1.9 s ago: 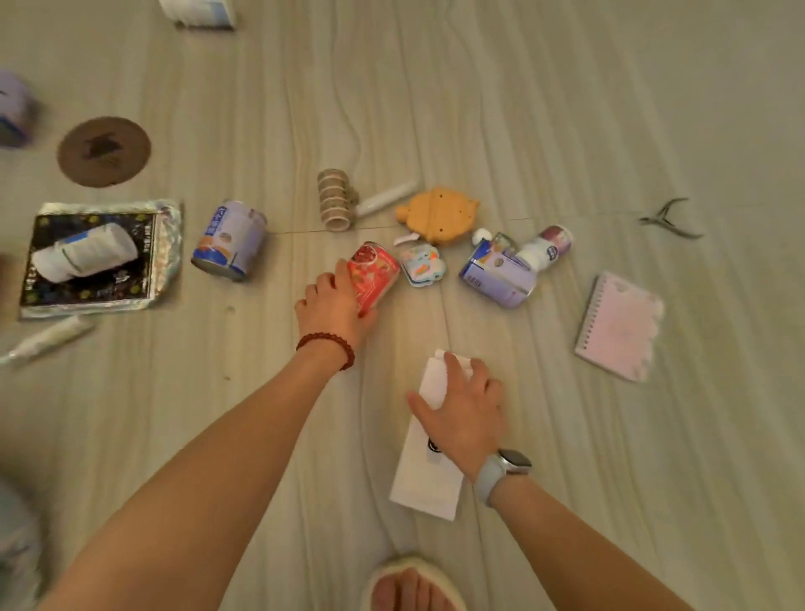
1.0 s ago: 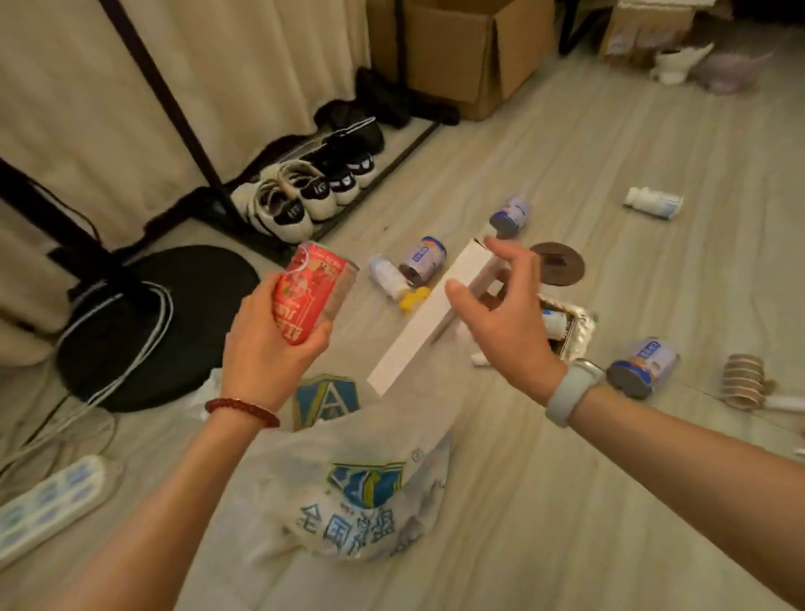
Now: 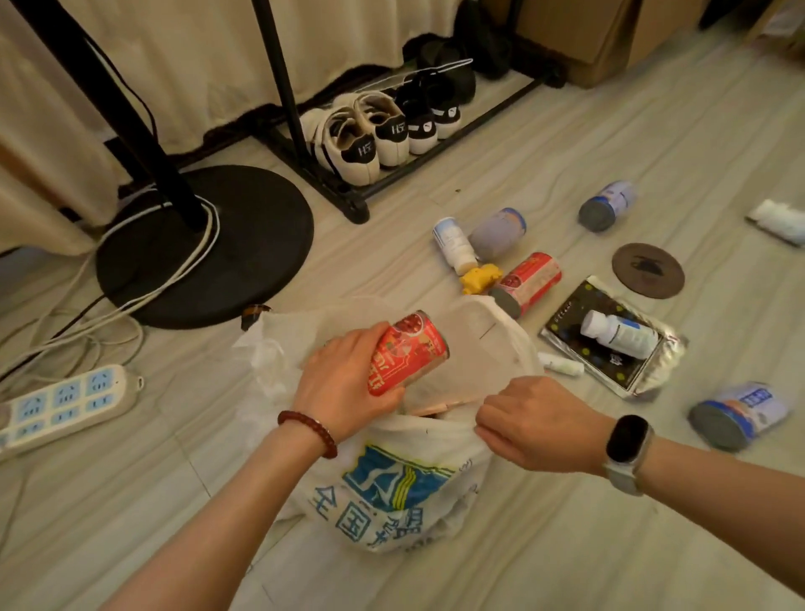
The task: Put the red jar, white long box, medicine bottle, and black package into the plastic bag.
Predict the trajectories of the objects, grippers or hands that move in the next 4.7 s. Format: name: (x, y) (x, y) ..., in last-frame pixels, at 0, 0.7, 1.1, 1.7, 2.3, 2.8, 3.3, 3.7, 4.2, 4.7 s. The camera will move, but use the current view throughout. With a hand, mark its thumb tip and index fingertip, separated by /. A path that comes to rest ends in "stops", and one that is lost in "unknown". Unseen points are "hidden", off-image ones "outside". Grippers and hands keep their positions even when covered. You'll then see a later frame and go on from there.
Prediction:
red can: (405, 353) (380, 312) stops
white plastic bag with blue logo: (390, 447) (398, 448) (396, 454) (334, 401) (363, 389) (366, 387) (354, 372) (358, 366) stops
white medicine bottle: (620, 334) (620, 334) (620, 334) (620, 334) (620, 334) (620, 334) (620, 334) (620, 334) (615, 330) (593, 337)
small slim white bottle: (561, 365) (561, 365) (561, 365) (561, 365) (561, 365) (561, 365) (561, 365) (566, 365) (573, 364) (577, 388)
left hand: (410, 384)/(389, 315) (366, 344)/(343, 297) (332, 348)/(318, 371) (157, 169)/(190, 177) (218, 420)/(227, 436) (349, 390)/(322, 333) (322, 403)/(289, 308) (355, 338)/(347, 303) (561, 368)/(566, 331) (554, 405)/(560, 385)
right hand: (469, 413)/(492, 422) (475, 358)/(474, 287) (476, 353)/(485, 368) (494, 165)/(474, 197) (508, 365)/(521, 376) (430, 412)/(411, 356) (416, 393)/(409, 296) (465, 330)/(448, 308) (627, 339)/(631, 301) (584, 349)/(606, 314)

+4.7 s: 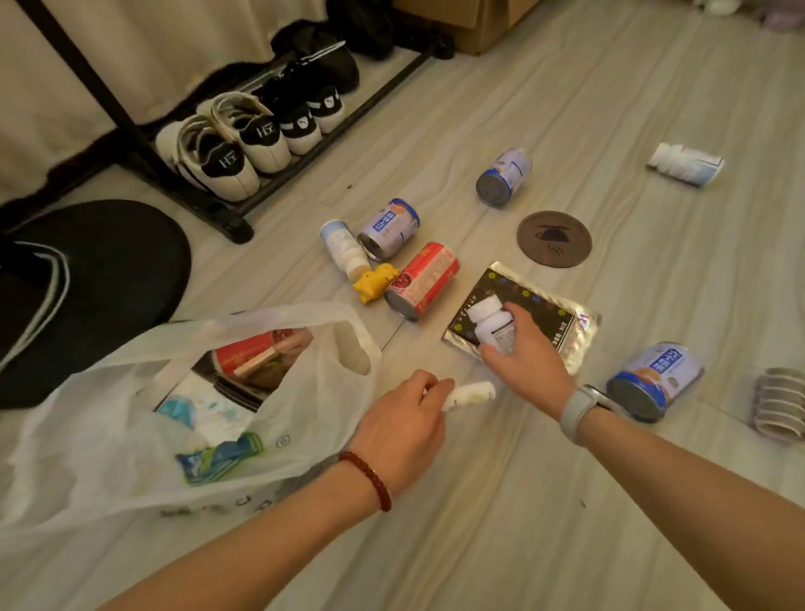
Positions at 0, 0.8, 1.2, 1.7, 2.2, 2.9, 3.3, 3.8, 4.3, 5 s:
white medicine bottle: (496, 326) (263, 384) (278, 380) stops
small slim white bottle: (465, 396) (152, 397) (184, 374) (201, 367) (201, 367) (201, 367) hidden hidden hidden hidden
red can: (421, 280) (421, 280) (421, 280) (421, 280) (435, 272) (424, 252) (189, 263) outside (25, 395) (162, 409)
black and silver foil package: (526, 321) (526, 321) (526, 321) (515, 324) (504, 329) (473, 324) (407, 225) (162, 335) (173, 401) (198, 458)
left hand: (445, 420)/(451, 393) (163, 388)/(150, 368) (198, 387)/(191, 363) (406, 295)/(400, 257) (437, 297)/(417, 257) (436, 289)/(400, 214) (230, 304)/(151, 222) (52, 416)/outside (74, 423)/outside (194, 438)/(151, 361)
right hand: (481, 344)/(502, 300) (265, 390)/(261, 357) (307, 405)/(280, 362) (513, 340)/(537, 327) (514, 341)/(580, 322) (529, 334)/(530, 333) (460, 225)/(464, 242) (219, 307)/(233, 315) (222, 361)/(227, 367) (152, 372)/(187, 326)

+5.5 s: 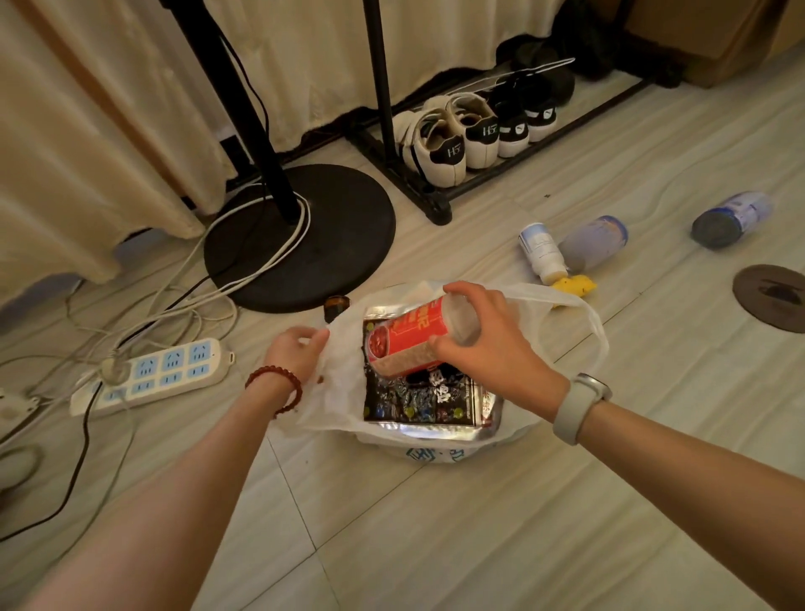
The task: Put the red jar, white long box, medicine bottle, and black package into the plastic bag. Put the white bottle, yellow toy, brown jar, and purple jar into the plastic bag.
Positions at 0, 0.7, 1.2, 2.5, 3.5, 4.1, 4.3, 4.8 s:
white plastic bag with blue logo: (434, 384) (421, 383) (416, 390) (457, 407) (493, 418) (551, 398) stops
red can: (419, 336) (346, 369) (346, 369) hidden hidden hidden hidden hidden
black and silver foil package: (428, 391) (387, 357) (447, 399) stops
small yellow toy: (572, 289) (572, 289) (572, 289) (572, 289) (582, 312) (604, 313) (600, 315) (624, 269)
white bottle with light blue label: (542, 252) (542, 252) (542, 252) (542, 252) (542, 252) (539, 252) (537, 264) (555, 210)
left hand: (329, 324)/(316, 330) (315, 292)/(326, 300) (311, 309)/(323, 316) (365, 340)/(361, 354) (514, 292)/(508, 294) (536, 276)/(557, 243) (544, 289)/(550, 253) (583, 201)/(559, 167)
right hand: (430, 333)/(439, 281) (386, 344)/(377, 307) (517, 338)/(533, 340) (597, 389)/(603, 403) (570, 316)/(584, 289) (595, 315)/(610, 284) (586, 316)/(606, 285) (617, 257)/(625, 242)

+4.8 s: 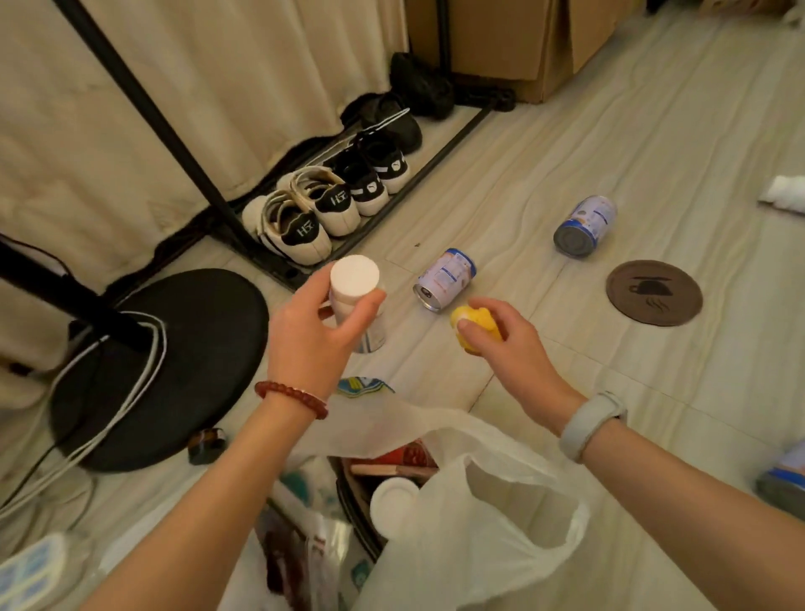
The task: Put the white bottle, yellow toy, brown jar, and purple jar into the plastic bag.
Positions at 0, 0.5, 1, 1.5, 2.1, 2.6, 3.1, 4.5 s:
white plastic bag with blue logo: (390, 517) (390, 517) (380, 512) (381, 518) (391, 498) (391, 498) (391, 498) (356, 509)
small yellow toy: (474, 326) (355, 492) (378, 433) stops
white bottle with light blue label: (358, 302) (262, 453) (305, 459) (337, 486) (315, 468) stops
small brown jar: (208, 445) (208, 445) (208, 445) (208, 445) (209, 439) (209, 434) (245, 331) outside
purple can: (444, 278) (444, 278) (444, 278) (444, 278) (444, 278) (444, 278) (455, 286) (256, 571)
left hand: (376, 290)/(348, 256) (263, 435)/(235, 401) (326, 474)/(294, 411) (347, 519)/(341, 446) (205, 417)/(199, 389) (225, 428)/(199, 423) (270, 324)/(245, 301) (162, 570)/(134, 525)
right hand: (455, 322)/(461, 302) (338, 508)/(333, 464) (431, 421)/(436, 398) (436, 360)/(438, 366) (320, 403)/(324, 366) (345, 343)/(349, 314) (425, 314)/(434, 274) outside/(243, 508)

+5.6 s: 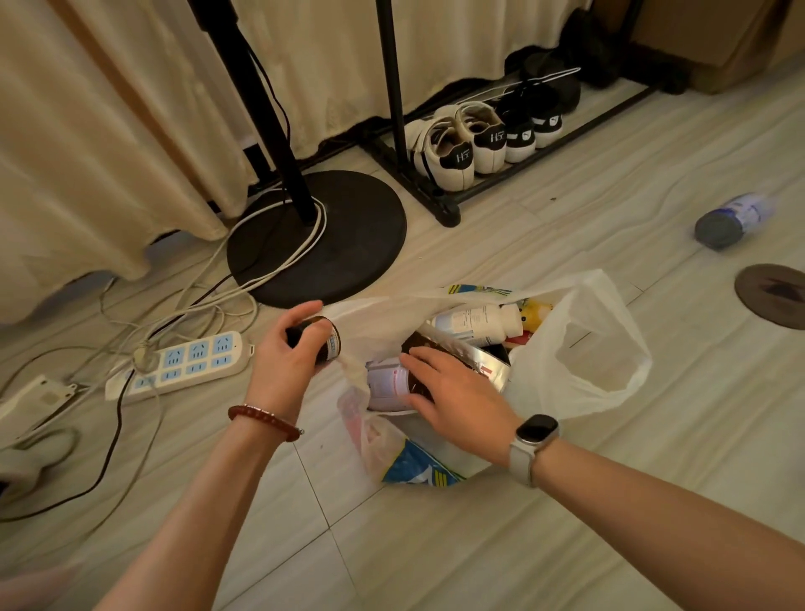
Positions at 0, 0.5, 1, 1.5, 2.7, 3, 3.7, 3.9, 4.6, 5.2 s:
white plastic bag with blue logo: (472, 378) (488, 386) (474, 386) (468, 383) (536, 371) (536, 371) (536, 371) (536, 371) (536, 371) (456, 393)
small brown jar: (314, 340) (398, 356) (438, 371) (453, 399) (453, 399) hidden hidden hidden hidden hidden
purple can: outside outside outside outside outside outside outside outside (460, 346) (508, 340)
small white, blue and orange packet: hidden hidden hidden hidden hidden outside outside outside (543, 337) (526, 387)
left hand: (327, 317)/(323, 297) (375, 325)/(385, 312) (319, 303)/(325, 287) (348, 332)/(358, 333) (689, 353)/(667, 325) outside outside outside (462, 378)/(474, 303) (502, 370)/(506, 299)
right hand: (401, 388)/(395, 343) (398, 363)/(403, 337) (428, 351)/(437, 331) (465, 439)/(471, 426) (764, 382)/(732, 362) outside outside outside (573, 347)/(574, 316) (586, 346)/(616, 314)

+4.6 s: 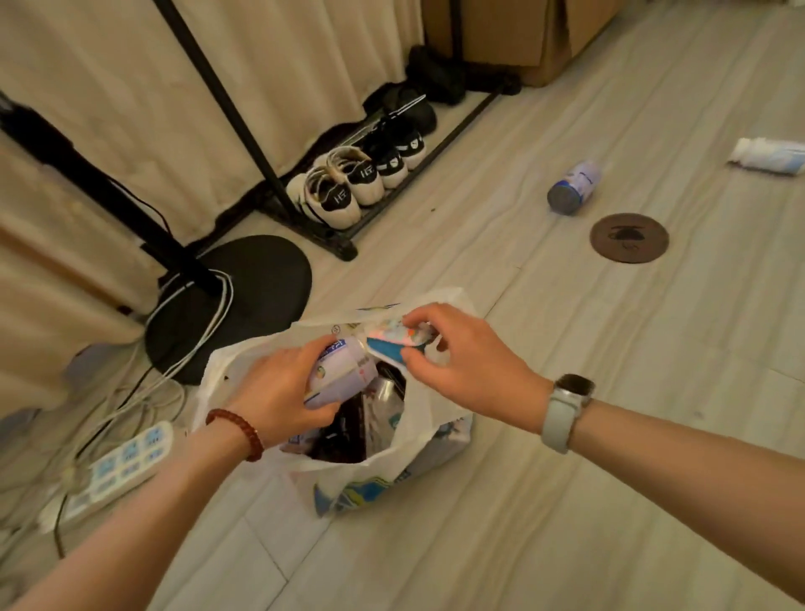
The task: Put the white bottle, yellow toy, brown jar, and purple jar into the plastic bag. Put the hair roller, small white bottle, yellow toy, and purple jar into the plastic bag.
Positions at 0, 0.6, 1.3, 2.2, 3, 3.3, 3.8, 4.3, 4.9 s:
white plastic bag with blue logo: (346, 416) (370, 411) (359, 400) (333, 396) stops
purple can: (340, 370) (379, 353) (440, 336) (453, 327) stops
small white, blue and orange packet: (398, 341) (432, 386) stops
brown hair roller: outside outside outside outside outside outside outside (623, 287) (411, 375)
translucent white tube: outside outside outside outside outside outside outside (681, 319) (473, 344)
left hand: (344, 399)/(340, 330) (382, 380)/(369, 317) (435, 348)/(426, 326) (495, 267)/(478, 236) outside outside outside (609, 267)/(615, 255) (405, 370)/(404, 353)
right hand: (402, 345)/(401, 319) (453, 335)/(474, 299) (476, 267)/(465, 256) (583, 290)/(564, 274) outside outside outside (672, 297)/(681, 298) (468, 341)/(464, 322)

